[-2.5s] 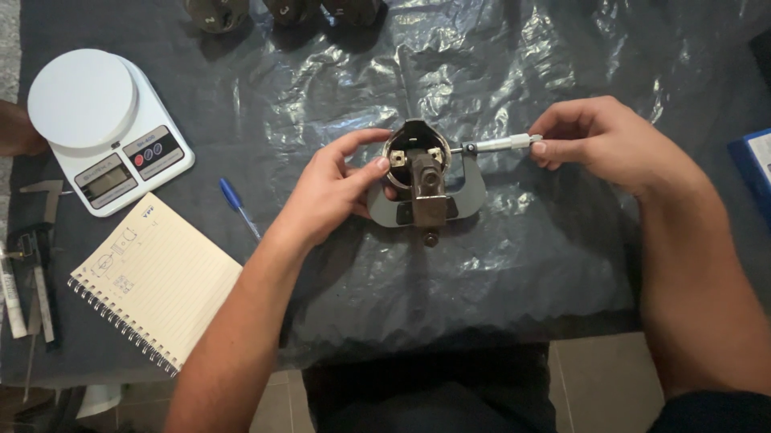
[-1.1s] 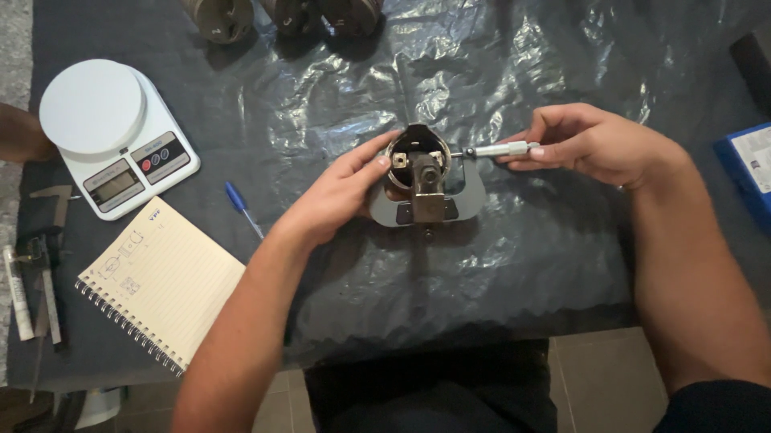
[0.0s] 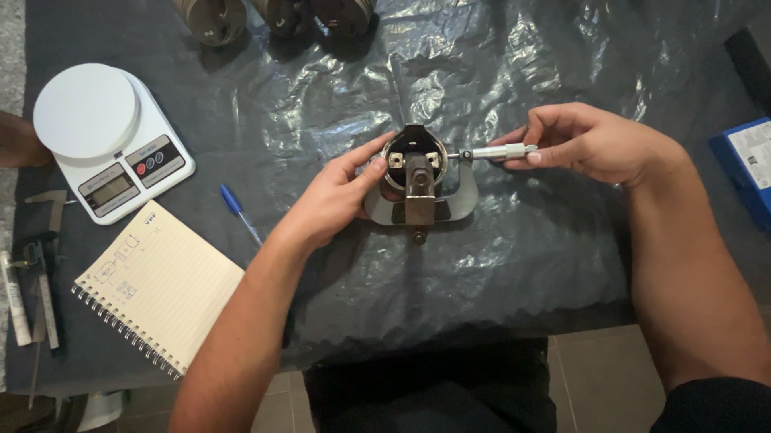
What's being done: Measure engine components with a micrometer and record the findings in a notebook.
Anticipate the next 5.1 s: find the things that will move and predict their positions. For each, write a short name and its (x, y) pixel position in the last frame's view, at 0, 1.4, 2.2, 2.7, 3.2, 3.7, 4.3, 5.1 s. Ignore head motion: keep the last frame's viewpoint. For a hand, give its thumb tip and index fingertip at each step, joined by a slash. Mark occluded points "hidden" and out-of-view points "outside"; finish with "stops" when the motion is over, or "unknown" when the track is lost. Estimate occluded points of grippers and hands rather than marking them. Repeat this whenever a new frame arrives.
left hand: (385, 159)/(398, 132) (406, 201)/(400, 132) (407, 200)/(398, 131) (406, 201)/(399, 131) (388, 175)/(376, 162) (391, 165)/(386, 167) (387, 157)/(386, 161) (388, 156)/(387, 162)
right hand: (530, 160)/(535, 157) (530, 165)/(526, 167) (528, 163)/(523, 163) (529, 169)/(529, 161) (530, 169)/(529, 164) (534, 173)/(534, 166) (528, 171)/(526, 166) (532, 168)/(526, 174)

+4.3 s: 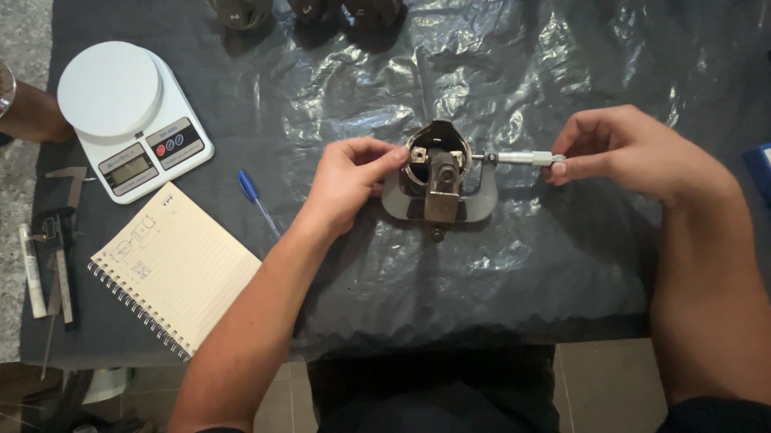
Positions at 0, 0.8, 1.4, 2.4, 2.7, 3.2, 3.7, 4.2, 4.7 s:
right hand: (550, 175)/(549, 169) (555, 171)/(548, 177) (552, 176)/(546, 189) (554, 163)/(555, 186) (555, 179)/(541, 178) (554, 169)/(556, 182) stops

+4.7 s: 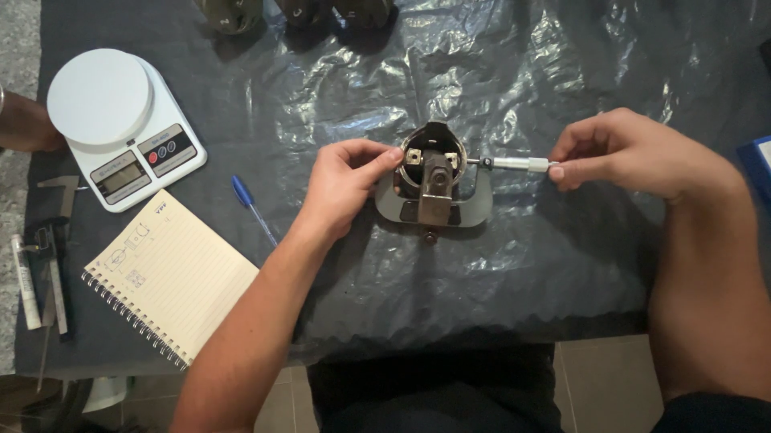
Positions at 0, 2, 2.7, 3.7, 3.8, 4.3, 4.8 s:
grey outside micrometer: (481, 196) (480, 173) (471, 202) (485, 221) (489, 214) (442, 230) (442, 230)
blue ballpoint pen: (253, 209) (253, 209) (253, 209) (253, 209) (253, 209) (253, 209) (226, 207)
left hand: (403, 151)/(403, 156) (402, 149)/(401, 157) (397, 152)/(391, 165) (406, 201)/(392, 197) (409, 202)/(390, 192) (373, 173)/(376, 173) (439, 150)/(440, 155)
right hand: (550, 175)/(550, 182) (544, 138)/(544, 134) (539, 165)/(540, 185) (528, 195)/(520, 181) (534, 188)/(525, 170) (332, 299)/(342, 293) (234, 237)/(264, 233)

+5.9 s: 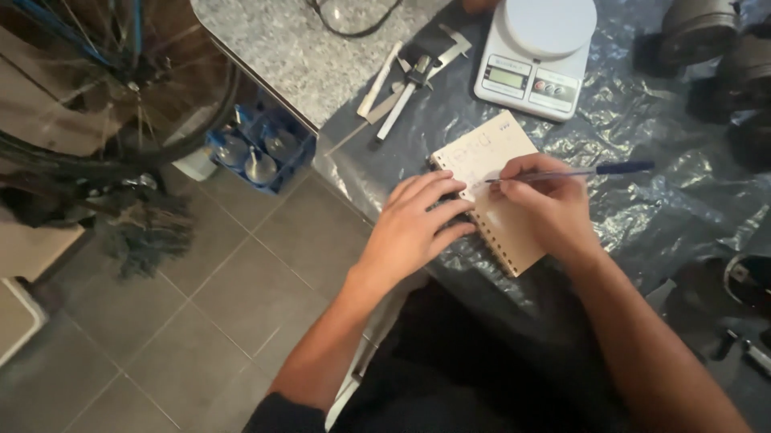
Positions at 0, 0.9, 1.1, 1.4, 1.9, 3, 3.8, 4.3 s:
blue ballpoint pen: (572, 173) (556, 195) (556, 196) (555, 193) (555, 193) (558, 186) (560, 184) (563, 193)
left hand: (473, 229)/(472, 206) (469, 205)/(465, 204) stops
right hand: (495, 188)/(500, 172) (486, 201)/(492, 190) (486, 198)/(492, 190) (486, 203)/(492, 193) (486, 201)/(491, 189) (487, 197)/(494, 185) (488, 193)/(496, 182) (494, 194)/(497, 179)

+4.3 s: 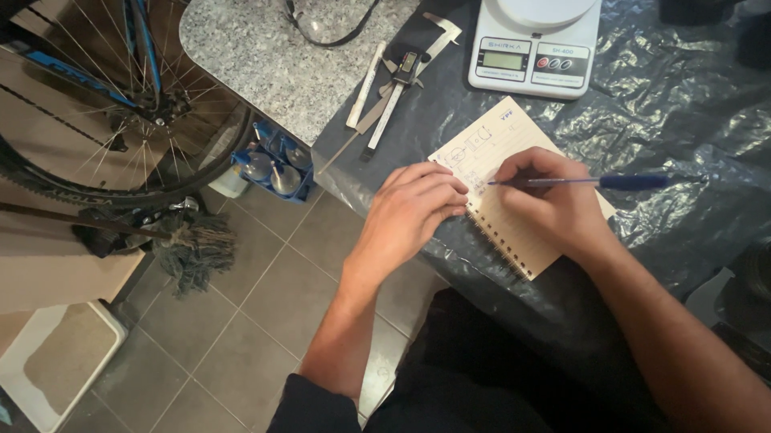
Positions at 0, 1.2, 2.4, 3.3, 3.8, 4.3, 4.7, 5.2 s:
blue ballpoint pen: (578, 182) (574, 173) (584, 175) (561, 178) (572, 168) (602, 153) (639, 129) (587, 103)
left hand: (467, 210)/(462, 207) (465, 209)/(461, 209) (469, 212)/(462, 206) (469, 210)/(464, 205) (468, 211)/(463, 205) (473, 230)/(471, 206) stops
right hand: (497, 192)/(498, 176) (492, 194)/(498, 179) (494, 193)/(497, 178) (482, 203)/(485, 192) (489, 198)/(492, 185) (517, 171)/(526, 162) (540, 140)/(548, 130) (514, 125)/(515, 113)

